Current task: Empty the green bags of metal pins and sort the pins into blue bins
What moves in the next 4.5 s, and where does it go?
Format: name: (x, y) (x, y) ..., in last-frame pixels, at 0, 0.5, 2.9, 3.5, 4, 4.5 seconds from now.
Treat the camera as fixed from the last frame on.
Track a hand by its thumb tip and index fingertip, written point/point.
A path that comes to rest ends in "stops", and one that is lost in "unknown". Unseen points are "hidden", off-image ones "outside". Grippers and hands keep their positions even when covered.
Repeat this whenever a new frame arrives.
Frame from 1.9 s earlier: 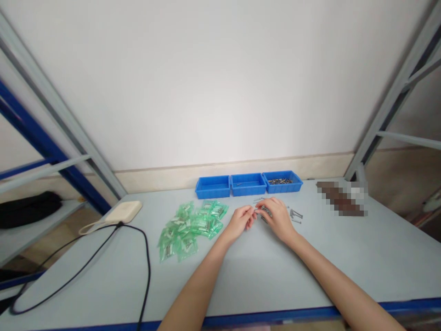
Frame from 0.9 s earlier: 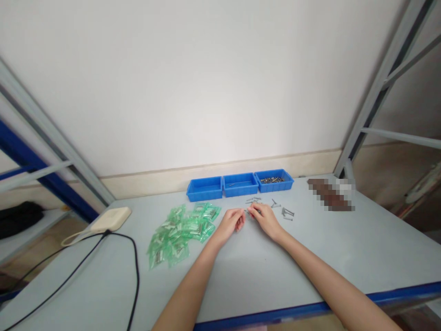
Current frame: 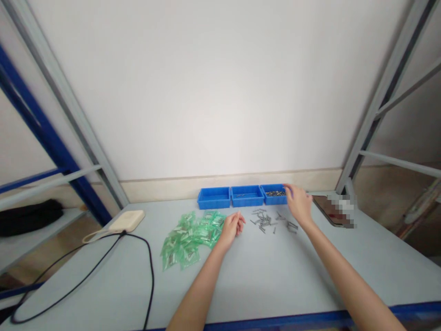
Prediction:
thin metal pin: hidden hidden hidden (269, 225) (252, 220) (253, 219)
left hand: (241, 210)/(244, 223) (248, 214)/(249, 225) (249, 217)/(249, 227) (252, 217)/(252, 226) stops
right hand: (288, 189)/(286, 187) (331, 227)/(355, 216) (269, 285)/(263, 270) (268, 225)/(267, 226) (254, 220)/(253, 222) (255, 217)/(255, 221)

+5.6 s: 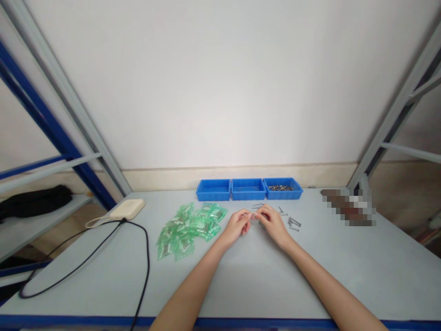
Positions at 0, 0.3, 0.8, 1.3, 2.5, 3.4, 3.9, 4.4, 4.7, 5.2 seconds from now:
left hand: (253, 212)/(252, 221) (252, 210)/(248, 225) (253, 211)/(248, 225) (251, 212)/(249, 225) (250, 219)/(248, 231) (254, 219)/(253, 227) (255, 213)/(250, 227) (255, 212)/(248, 223) (256, 212)/(253, 219) (253, 210)/(251, 217)
right hand: (254, 211)/(256, 220) (254, 212)/(260, 225) (254, 213)/(262, 225) (252, 216)/(258, 229) (263, 225)/(264, 224) (258, 222)/(259, 225) (257, 214)/(258, 227) (255, 213)/(259, 227) (256, 212)/(256, 222) (254, 213)/(256, 222)

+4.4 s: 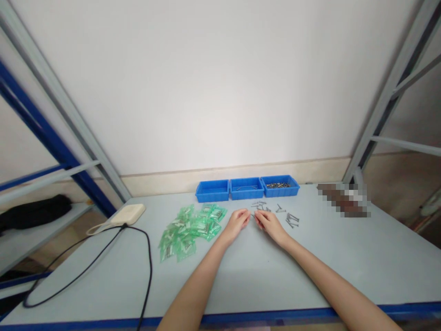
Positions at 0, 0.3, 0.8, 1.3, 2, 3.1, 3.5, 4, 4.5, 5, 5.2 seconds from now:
thin metal pin: (252, 214) (252, 213) (251, 212) (254, 213) (267, 190) hidden hidden hidden hidden hidden hidden
right hand: (254, 213)/(258, 227) (255, 212)/(255, 222) (253, 212)/(255, 222) (258, 212)/(260, 222) (268, 193)/(274, 197) (255, 213)/(256, 215) (256, 211)/(257, 219) (254, 215)/(254, 217) (255, 216)/(255, 217) (257, 211)/(257, 218) (256, 213)/(262, 226)

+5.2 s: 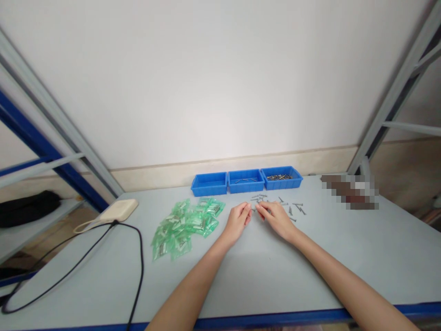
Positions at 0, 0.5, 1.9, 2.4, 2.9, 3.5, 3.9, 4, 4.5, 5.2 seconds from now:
thin metal pin: hidden hidden (280, 200) (256, 208) (255, 208) (257, 209) (256, 208) (256, 208) (253, 205) hidden
right hand: (256, 206)/(262, 220) (255, 206)/(262, 220) (280, 198)/(280, 200) (259, 208)/(258, 211) (258, 206)/(261, 217) (259, 206)/(264, 219) (259, 207)/(264, 220) (259, 207)/(263, 220) (255, 201)/(261, 214) (283, 205)/(283, 200)

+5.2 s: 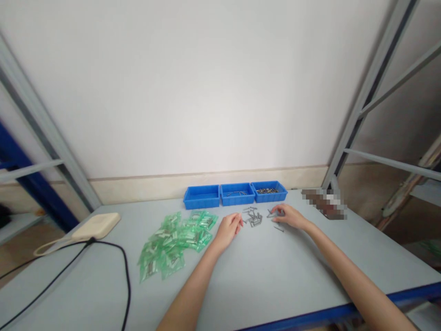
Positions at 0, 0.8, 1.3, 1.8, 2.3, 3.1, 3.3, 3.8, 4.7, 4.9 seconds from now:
thin metal pin: (271, 215) (248, 223) (248, 222) (248, 220) (247, 221) (247, 221) (247, 223) (239, 190) hidden hidden
right hand: (272, 217)/(272, 213) (250, 223)/(251, 224) (252, 225)/(251, 226) (252, 220)/(251, 225) (251, 221)/(251, 227) (250, 223)/(253, 235) (250, 225)/(249, 230) (242, 192)/(243, 197) (275, 213)/(274, 214) (273, 213)/(272, 213)

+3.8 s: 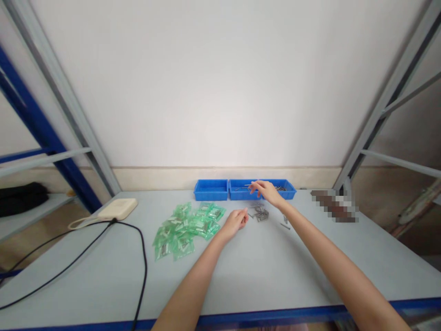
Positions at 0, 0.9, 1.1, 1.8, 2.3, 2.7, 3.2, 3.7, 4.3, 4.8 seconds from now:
thin metal pin: hidden (281, 213) (279, 212) (259, 217) (258, 215) (259, 216) (258, 215) (258, 216) (259, 217) (249, 185)
left hand: (250, 209)/(248, 224) (251, 215)/(250, 226) (251, 215)/(251, 220) (260, 219)/(259, 226) (258, 214)/(256, 226) (257, 213)/(255, 225) (259, 215)/(255, 226) (257, 216)/(254, 227) (258, 215)/(255, 227) (249, 207)/(247, 218)
right hand: (252, 188)/(252, 193) (283, 211)/(282, 212) (280, 212)/(279, 212) (261, 218)/(262, 220) (262, 216)/(261, 219) (262, 215)/(263, 226) (262, 216)/(260, 221) (259, 218)/(261, 222) (260, 217)/(261, 223) (252, 186)/(254, 192)

